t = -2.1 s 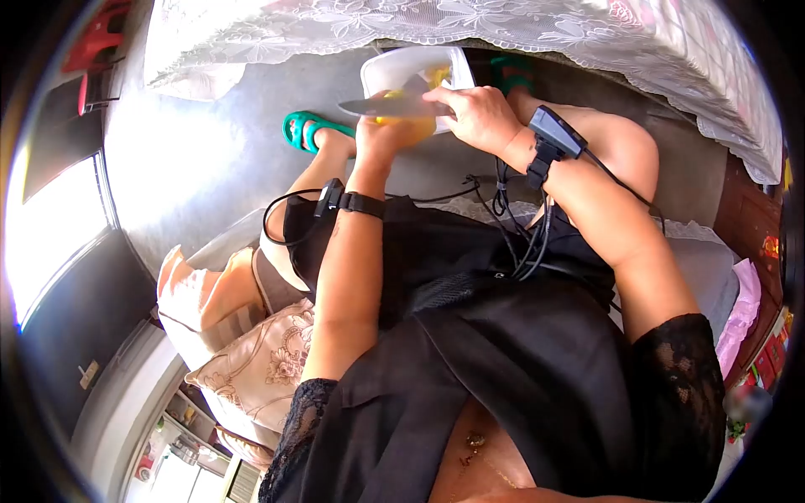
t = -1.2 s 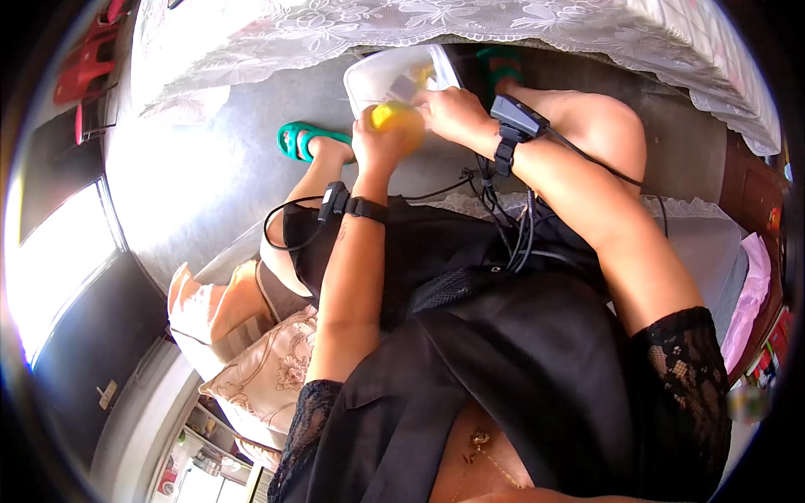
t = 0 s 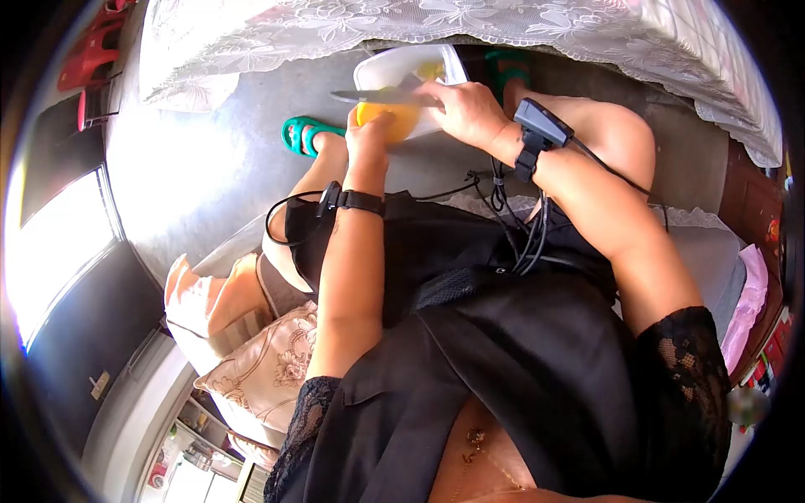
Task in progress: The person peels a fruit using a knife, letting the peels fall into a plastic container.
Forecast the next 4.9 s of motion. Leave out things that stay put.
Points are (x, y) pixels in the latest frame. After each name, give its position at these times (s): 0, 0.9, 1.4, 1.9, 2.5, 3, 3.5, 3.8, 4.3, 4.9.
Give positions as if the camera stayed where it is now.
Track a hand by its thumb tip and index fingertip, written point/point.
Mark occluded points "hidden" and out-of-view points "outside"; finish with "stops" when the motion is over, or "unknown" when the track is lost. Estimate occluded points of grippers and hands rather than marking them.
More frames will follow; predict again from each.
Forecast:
yellow mango: (387, 117) (391, 118) (396, 123) (393, 116) (400, 119) (406, 119) (400, 120) (407, 127) (407, 126) (398, 112)
kitchen knife: (396, 98) (395, 98) (402, 98) (398, 89) (397, 106) (419, 90) (402, 98) (412, 99) (412, 97) (402, 95)
left hand: (390, 113)/(373, 99) (391, 117)/(377, 100) (396, 119)/(383, 103) (395, 116)/(383, 100) (400, 110)/(400, 99) (406, 120)/(393, 96) (403, 122)/(390, 97) (409, 128)/(397, 107) (410, 128)/(396, 106) (406, 119)/(386, 94)
right hand: (432, 105)/(421, 91) (430, 108)/(417, 93) (436, 106)/(426, 95) (429, 100)/(420, 90) (432, 116)/(420, 95) (455, 98)/(449, 91) (438, 105)/(424, 92) (441, 106)/(433, 101) (439, 109)/(437, 105) (434, 104)/(425, 89)

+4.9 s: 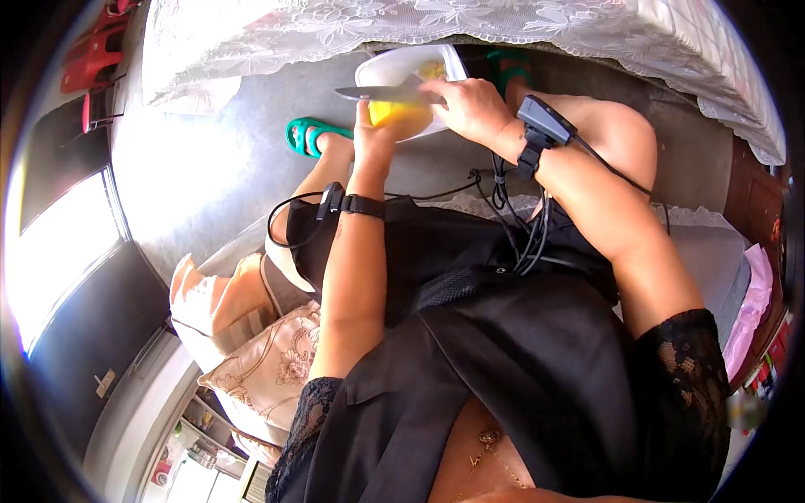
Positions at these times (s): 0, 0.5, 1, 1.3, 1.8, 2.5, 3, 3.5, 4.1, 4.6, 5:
yellow mango: (399, 112) (406, 120) (392, 113) (388, 111) (398, 116) (399, 122) (388, 116) (394, 120) (411, 124) (403, 120) (405, 119)
kitchen knife: (401, 96) (412, 95) (411, 82) (394, 105) (397, 104) (405, 101) (397, 98) (416, 91) (400, 96) (394, 110) (415, 85)
left hand: (406, 120)/(386, 95) (405, 127)/(393, 99) (398, 119)/(379, 98) (394, 111)/(378, 92) (402, 112)/(398, 95) (400, 121)/(390, 101) (390, 116)/(375, 97) (393, 117)/(380, 101) (411, 123)/(402, 103) (401, 118)/(400, 100) (405, 118)/(394, 98)
right hand: (434, 104)/(424, 89) (438, 102)/(431, 97) (439, 95)/(433, 86) (430, 111)/(418, 94) (434, 112)/(422, 91) (440, 104)/(429, 92) (435, 106)/(422, 90) (444, 103)/(440, 93) (433, 106)/(423, 90) (432, 116)/(418, 93) (449, 97)/(443, 88)

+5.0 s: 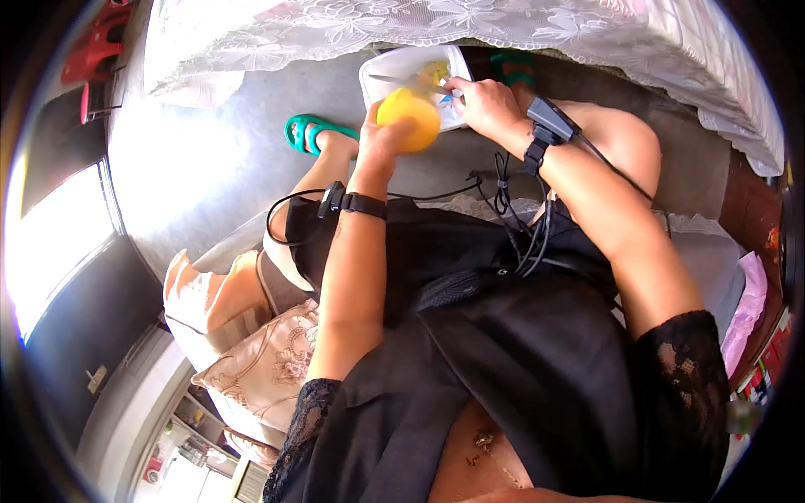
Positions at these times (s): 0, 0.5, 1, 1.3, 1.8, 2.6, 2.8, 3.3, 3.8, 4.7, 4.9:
kitchen knife: (420, 86) (404, 103) (430, 93) (402, 101) (419, 98) (423, 66) (422, 65) (418, 68) (404, 86) (407, 113) (407, 111)
left hand: (409, 118)/(399, 98) (408, 119)/(398, 103) (406, 120)/(394, 98) (400, 116)/(388, 99) (410, 127)/(400, 106) (391, 99)/(394, 84) (395, 97)/(407, 81) (395, 98)/(416, 85) (399, 98)/(415, 93) (395, 91)/(411, 85) (395, 93)/(409, 87)
right hand: (454, 99)/(448, 90) (438, 112)/(428, 95) (464, 102)/(459, 96) (438, 107)/(426, 90) (456, 105)/(449, 98) (446, 92)/(438, 82) (443, 92)/(435, 83) (440, 91)/(436, 80) (441, 95)/(429, 80) (447, 116)/(422, 93) (447, 114)/(425, 92)

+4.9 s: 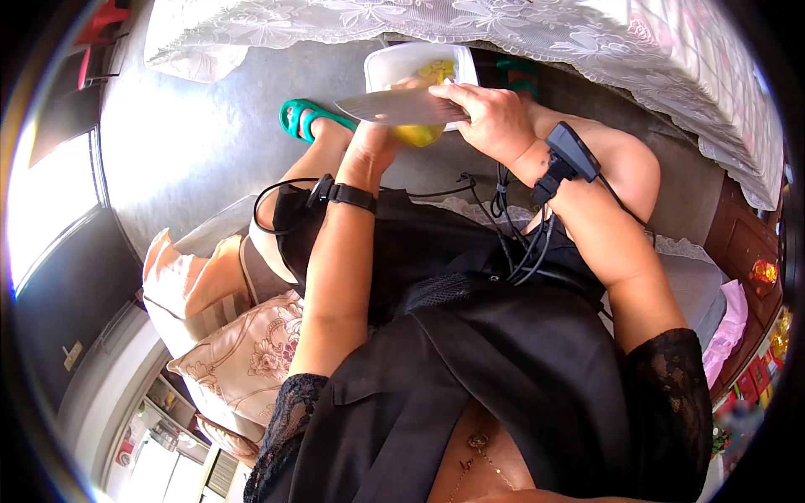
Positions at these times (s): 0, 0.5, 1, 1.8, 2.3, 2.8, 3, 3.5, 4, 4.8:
kitchen knife: (414, 107) (430, 87) (419, 108) (419, 98) (412, 111) (420, 83) (419, 89) (429, 91) (440, 64) (431, 65)
left hand: (405, 87)/(417, 82) (407, 102)/(410, 91) (408, 102)/(416, 91) (398, 92)/(413, 88) (387, 91)/(409, 90) (388, 87)/(412, 84) (400, 91)/(418, 87) (398, 93)/(411, 94) (403, 91)/(423, 88) (428, 103)/(407, 87)
right hand: (454, 115)/(436, 89) (465, 101)/(459, 92) (458, 116)/(442, 93) (456, 115)/(444, 90) (451, 124)/(437, 96) (457, 98)/(449, 85) (454, 107)/(443, 85) (461, 107)/(453, 93) (457, 96)/(454, 92) (452, 92)/(447, 91)

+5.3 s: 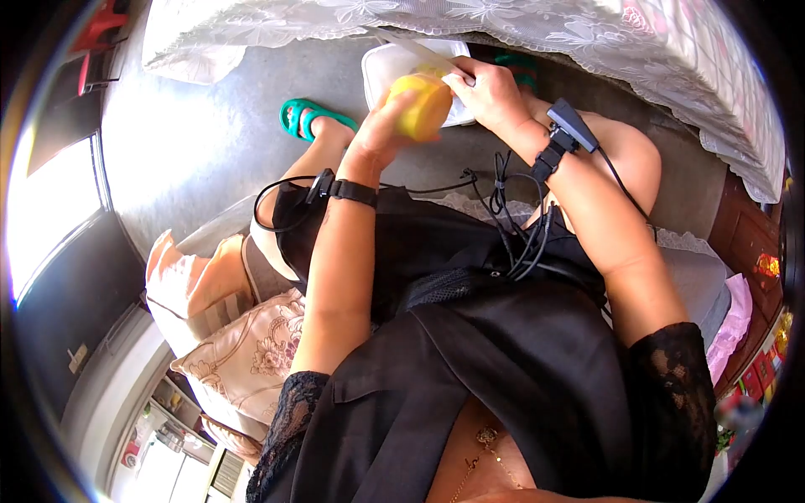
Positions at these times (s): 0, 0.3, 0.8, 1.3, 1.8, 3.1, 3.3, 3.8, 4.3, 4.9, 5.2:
yellow mango: (419, 106) (420, 104) (410, 100) (407, 111) (412, 121) (408, 115) (412, 117) (415, 121) (418, 126) (420, 117) (406, 105)
kitchen knife: (428, 57) (432, 53) (423, 65) (409, 101) (418, 103) (421, 87) (414, 97) (421, 96) (424, 96) (429, 80) (407, 99)
left hand: (407, 88)/(419, 81) (394, 79)/(424, 78) (416, 101)/(395, 81) (409, 110)/(406, 96) (416, 117)/(406, 103) (412, 115)/(402, 90) (415, 117)/(411, 94) (418, 120)/(412, 97) (421, 122)/(412, 105) (426, 114)/(406, 93) (423, 108)/(400, 84)
right hand: (450, 75)/(445, 69) (453, 78)/(448, 68) (447, 88)/(441, 75) (450, 110)/(433, 86) (455, 110)/(442, 94) (454, 98)/(447, 84) (450, 109)/(438, 87) (448, 109)/(440, 90) (451, 105)/(443, 95) (458, 96)/(457, 90) (445, 106)/(436, 87)

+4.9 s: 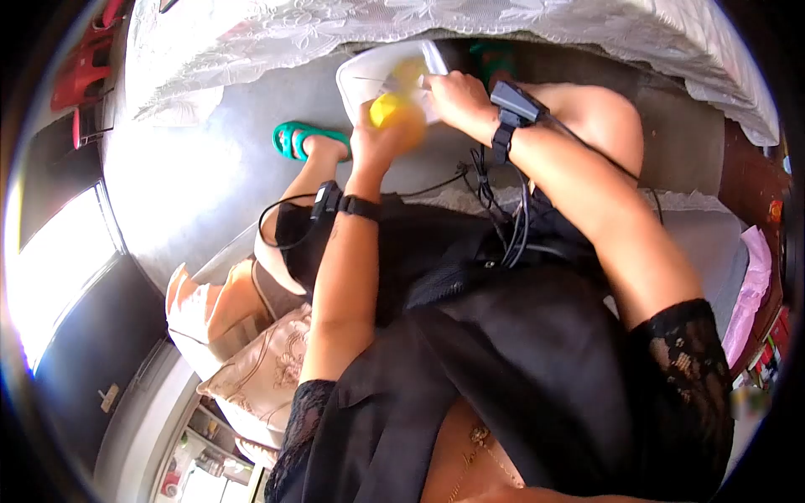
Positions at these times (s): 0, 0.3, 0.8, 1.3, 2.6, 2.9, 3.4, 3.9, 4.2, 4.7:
yellow mango: (398, 122) (379, 113) (381, 109) (384, 117) (391, 109) (389, 107) (389, 107) (389, 114) stops
kitchen knife: (399, 84) (377, 107) (379, 97) (403, 69) (384, 81) (392, 81) (393, 71) (383, 103) (386, 110) (391, 89)
left hand: (402, 118)/(380, 101) (395, 113)/(370, 94) (391, 114)/(369, 96) (390, 117)/(371, 97) (372, 97)/(388, 89) (374, 99)/(396, 90) (367, 96)/(392, 85) (376, 99)/(387, 87) (368, 97)/(384, 91) (371, 100)/(385, 97)
right hand: (430, 94)/(428, 89) (415, 107)/(402, 91) (414, 102)/(403, 88) (433, 87)/(430, 81) (420, 91)/(409, 78) (419, 84)/(412, 76) (417, 79)/(410, 70) (426, 101)/(398, 82) (427, 105)/(401, 87) (415, 93)/(404, 81)

